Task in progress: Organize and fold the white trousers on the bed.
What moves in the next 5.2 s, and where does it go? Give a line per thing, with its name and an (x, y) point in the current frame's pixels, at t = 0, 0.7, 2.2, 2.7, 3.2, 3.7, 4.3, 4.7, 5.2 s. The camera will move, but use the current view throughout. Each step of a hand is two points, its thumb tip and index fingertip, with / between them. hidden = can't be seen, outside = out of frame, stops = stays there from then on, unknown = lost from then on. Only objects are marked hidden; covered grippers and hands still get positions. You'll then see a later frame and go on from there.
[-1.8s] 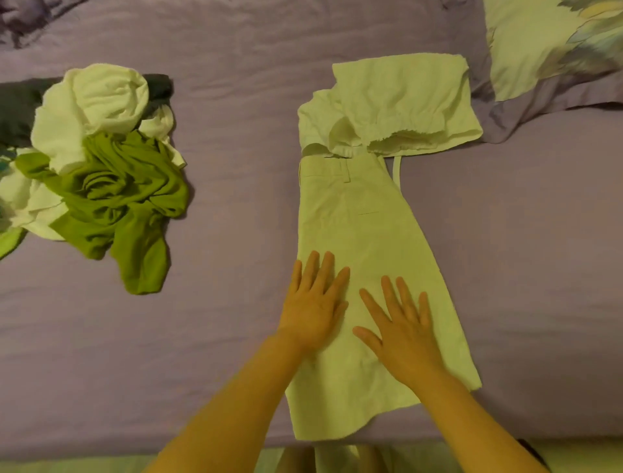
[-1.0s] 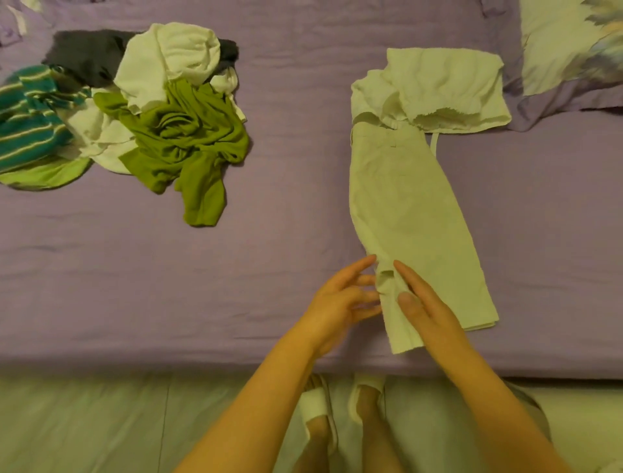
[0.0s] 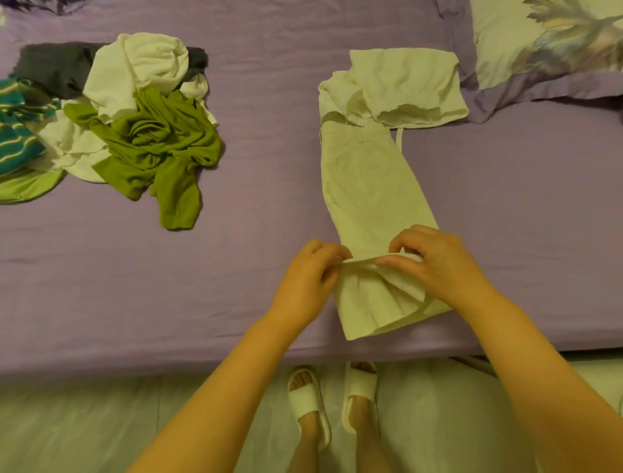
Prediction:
white trousers: (382, 224) (358, 234) (362, 228) (362, 228) (366, 216) (363, 271) (352, 282) stops
left hand: (333, 263)/(347, 254) (292, 284)/(274, 272) (351, 255)/(341, 224) (347, 169)/(338, 154) (361, 138)/(360, 137) (352, 260)/(359, 239) (344, 299)/(342, 277) (362, 267)/(362, 236) (368, 274)/(360, 241)
right hand: (376, 259)/(388, 260) (422, 293)/(432, 281) (364, 258)/(371, 230) (371, 190)/(364, 169) (393, 145)/(430, 112) (399, 260)/(386, 235) (381, 303)/(385, 276) (399, 288)/(411, 258) (382, 263)/(388, 236)

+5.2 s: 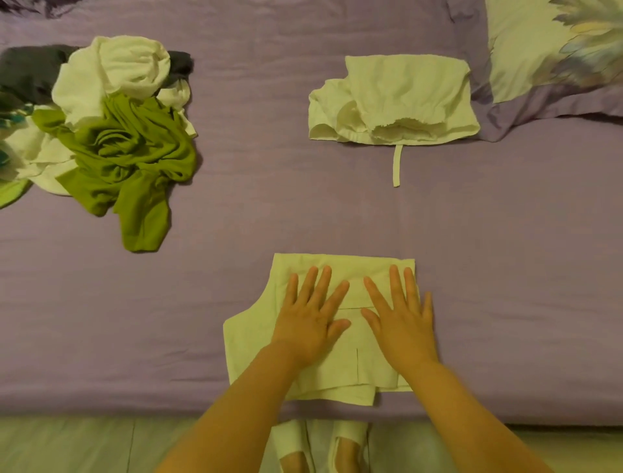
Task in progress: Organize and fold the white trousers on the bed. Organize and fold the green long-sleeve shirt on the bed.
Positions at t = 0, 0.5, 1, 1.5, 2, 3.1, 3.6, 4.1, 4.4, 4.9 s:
white trousers: (339, 327) (336, 328) (378, 138) (408, 85) stops
green long-sleeve shirt: (128, 161) (128, 161) (128, 161) (128, 161) (128, 161) (128, 161) (128, 161) (128, 161) (128, 161) (144, 164)
left hand: (348, 320)/(342, 277) (303, 293)/(274, 305) (329, 103)/(311, 109) (361, 66)/(345, 34) (392, 94)/(380, 68) (153, 163)/(144, 193) outside outside (3, 146)/(25, 155) (105, 130)/(116, 110)
right hand: (365, 308)/(377, 273) (381, 309)/(417, 297) (443, 104)/(461, 100) (464, 64)/(485, 47) (425, 68)/(435, 61) (220, 136)/(227, 119) outside (36, 184)/(77, 158) (99, 144)/(130, 135) (140, 130)/(165, 105)

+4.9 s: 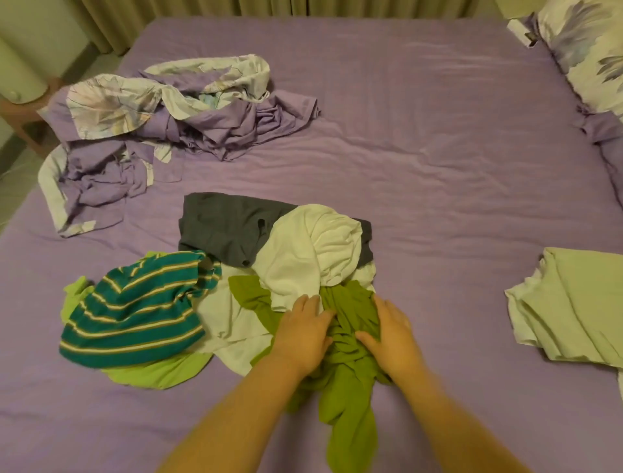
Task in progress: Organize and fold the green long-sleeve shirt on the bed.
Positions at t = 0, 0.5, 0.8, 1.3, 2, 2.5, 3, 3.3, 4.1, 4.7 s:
green long-sleeve shirt: (341, 351) (346, 370) (394, 428) outside hidden hidden hidden hidden hidden hidden
left hand: (329, 332)/(332, 303) (362, 353)/(363, 314) (404, 349)/(396, 359) unknown
right hand: (356, 327)/(374, 295) (363, 332)/(369, 315) (455, 361)/(494, 315) unknown

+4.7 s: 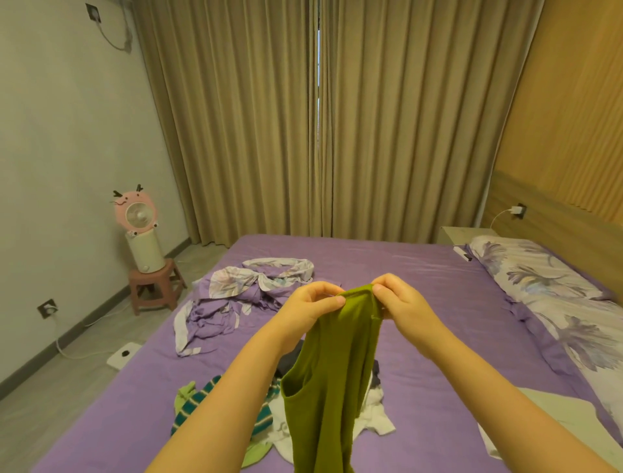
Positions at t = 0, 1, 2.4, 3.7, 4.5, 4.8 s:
green long-sleeve shirt: (333, 375) (383, 388) (371, 416) outside outside outside
left hand: (345, 299)/(347, 296) (374, 310)/(385, 303) (302, 304)/(288, 318) (350, 460)/(348, 466) (341, 397)/(340, 399) (339, 409)/(337, 411)
right hand: (370, 286)/(366, 296) (389, 304)/(388, 276) (490, 294)/(483, 307) outside (424, 406)/(424, 407) (415, 421)/(416, 422)

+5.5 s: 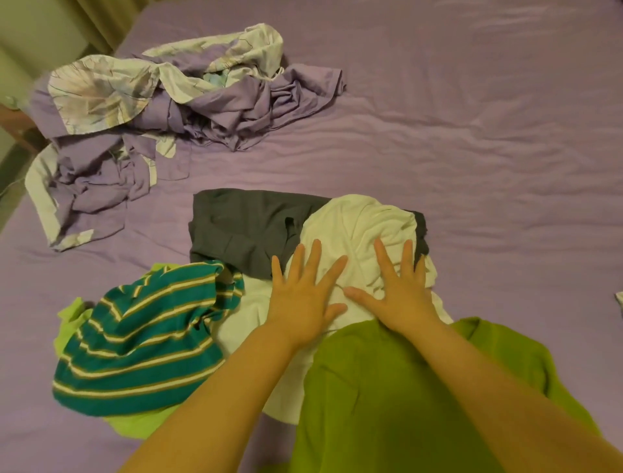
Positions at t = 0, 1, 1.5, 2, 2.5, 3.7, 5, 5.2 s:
green long-sleeve shirt: (409, 410) (409, 410) (409, 410) (409, 410) (409, 410) (499, 458) outside outside
pile of white, grey and striped clothes: (248, 302) (208, 323) (193, 335) (174, 300) stops
left hand: (347, 301)/(341, 253) (199, 324)/(174, 279) (164, 372)/(138, 325) outside/(300, 422) outside (549, 326)/(539, 316) outside/(287, 463) (244, 436)/(229, 449)
right hand: (348, 289)/(381, 237) (169, 300)/(189, 250) (172, 364)/(185, 308) outside/(393, 444) outside outside (356, 456)/(357, 408) (325, 410)/(326, 368)

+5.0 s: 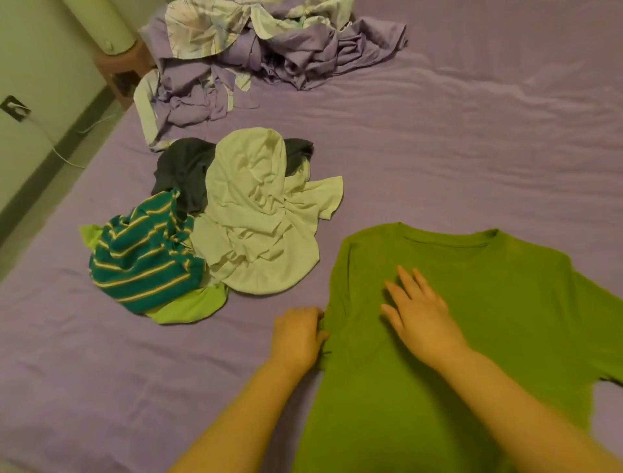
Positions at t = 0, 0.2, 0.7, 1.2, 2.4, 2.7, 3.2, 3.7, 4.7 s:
green long-sleeve shirt: (453, 356) (439, 347) (400, 326) (393, 322) (441, 402) (439, 424) (432, 419) (437, 444) outside
left hand: (327, 326)/(320, 314) (299, 264)/(286, 272) (270, 239)/(270, 231) (227, 216)/(219, 220) (312, 401)/(306, 369) (303, 438)/(307, 448) outside outside outside
right hand: (379, 303)/(382, 278) (358, 270)/(361, 247) (340, 247)/(341, 230) (350, 220)/(353, 221) (490, 464)/(506, 439) outside outside outside outside

